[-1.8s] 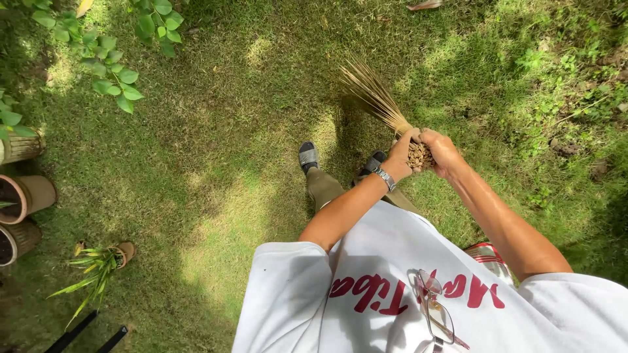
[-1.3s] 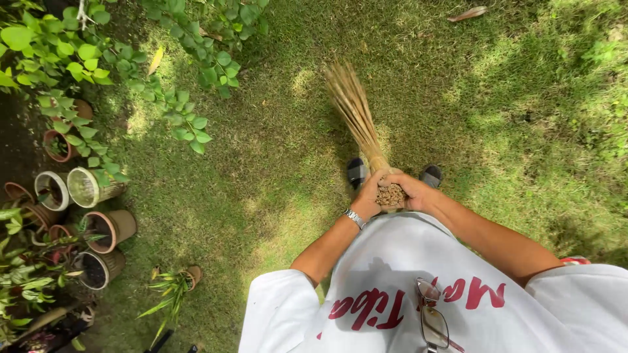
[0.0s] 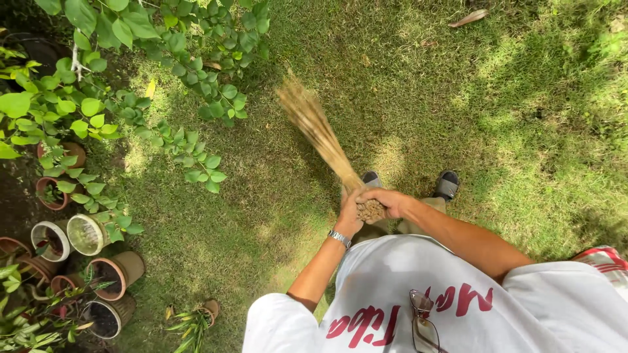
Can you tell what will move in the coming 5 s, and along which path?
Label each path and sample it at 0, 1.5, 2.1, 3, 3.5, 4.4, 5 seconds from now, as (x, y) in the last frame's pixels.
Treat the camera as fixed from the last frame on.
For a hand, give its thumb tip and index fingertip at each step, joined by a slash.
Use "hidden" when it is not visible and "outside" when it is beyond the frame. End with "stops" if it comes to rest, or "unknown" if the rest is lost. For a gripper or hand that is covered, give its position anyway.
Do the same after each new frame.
straw stick broom: (332, 154) (356, 140) (430, 119) (441, 147) (487, 152) (558, 106) (543, 121)
left hand: (364, 188)/(355, 175) (361, 186)/(359, 169) (439, 144)/(436, 142) (464, 156)/(470, 161) (509, 169)/(512, 175) (577, 128)/(575, 127) (579, 115)/(580, 119)
right hand: (360, 197)/(357, 200) (355, 197)/(351, 191) (431, 146)/(426, 145) (458, 156)/(448, 162) (504, 184)/(492, 186) (586, 141)/(569, 139) (577, 120)/(568, 125)

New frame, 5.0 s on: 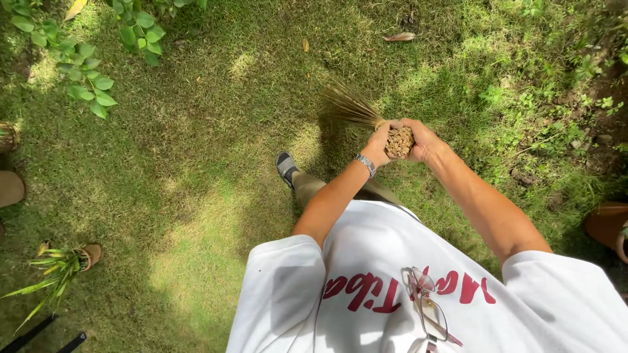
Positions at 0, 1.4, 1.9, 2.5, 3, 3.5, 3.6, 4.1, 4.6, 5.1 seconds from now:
straw stick broom: (374, 120) (394, 120) (446, 119) (444, 107) (441, 80) (422, 90) (436, 93) (401, 118) (415, 128) (382, 128)
left hand: (399, 122)/(402, 127) (410, 143)/(405, 144) (447, 132)/(452, 138) (460, 150)/(454, 145) (437, 89)/(441, 98) (454, 117)/(441, 113) (462, 126)/(455, 124) (406, 131)/(408, 137) (430, 160)/(421, 156) (387, 144)/(391, 149)
right hand: (393, 124)/(388, 128) (404, 147)/(393, 148) (438, 132)/(431, 134) (454, 152)/(444, 150) (432, 88)/(424, 95) (449, 123)/(437, 124) (455, 133)/(445, 133) (401, 134)/(391, 138) (426, 164)/(416, 162) (380, 145)/(373, 148)

